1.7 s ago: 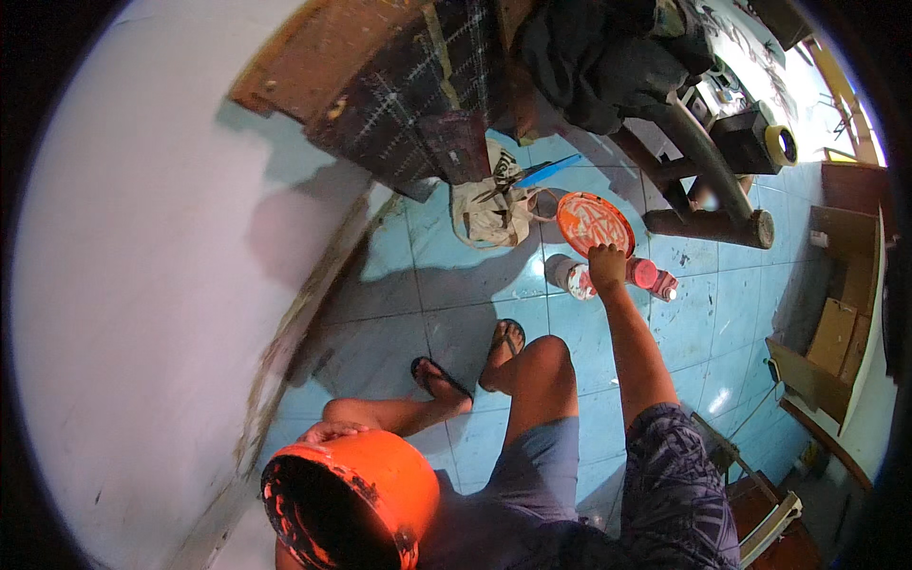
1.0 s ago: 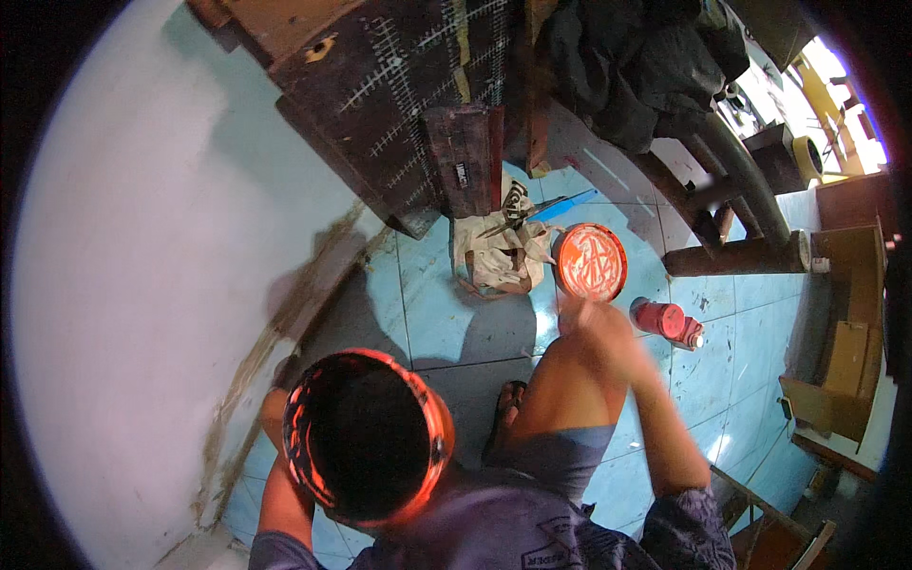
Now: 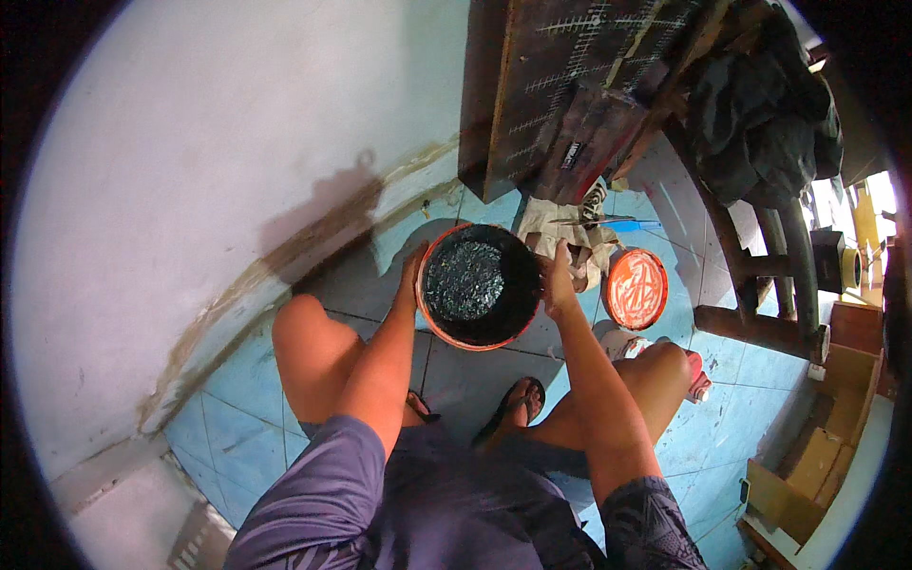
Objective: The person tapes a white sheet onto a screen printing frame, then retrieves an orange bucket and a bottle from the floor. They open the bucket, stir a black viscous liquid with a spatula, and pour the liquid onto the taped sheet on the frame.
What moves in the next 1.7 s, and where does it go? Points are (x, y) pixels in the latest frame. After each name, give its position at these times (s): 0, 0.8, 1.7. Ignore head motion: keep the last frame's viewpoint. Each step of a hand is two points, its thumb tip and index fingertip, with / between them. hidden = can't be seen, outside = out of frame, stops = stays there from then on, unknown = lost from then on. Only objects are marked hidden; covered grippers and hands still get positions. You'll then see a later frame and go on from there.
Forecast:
long dark spatula: (591, 221) (587, 228) (473, 343)
left hand: (420, 237)/(438, 246) (183, 122)/(175, 90) (187, 98)/(174, 73)
right hand: (564, 241)/(523, 254) (589, 228)/(587, 225) (487, 399)/(480, 395)

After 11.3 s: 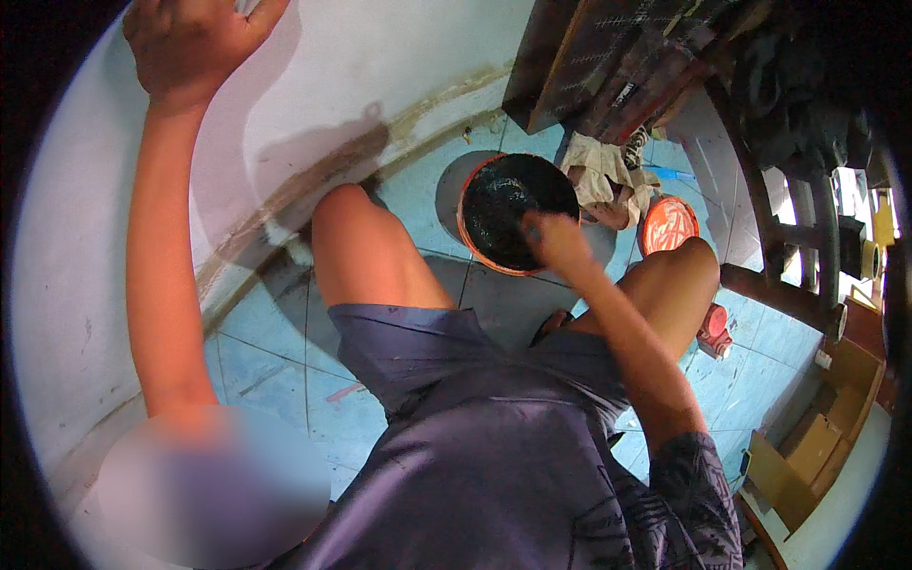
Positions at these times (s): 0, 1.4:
long dark spatula: (529, 232) (540, 211)
right hand: (523, 225)/(523, 218) (530, 206)/(530, 198)

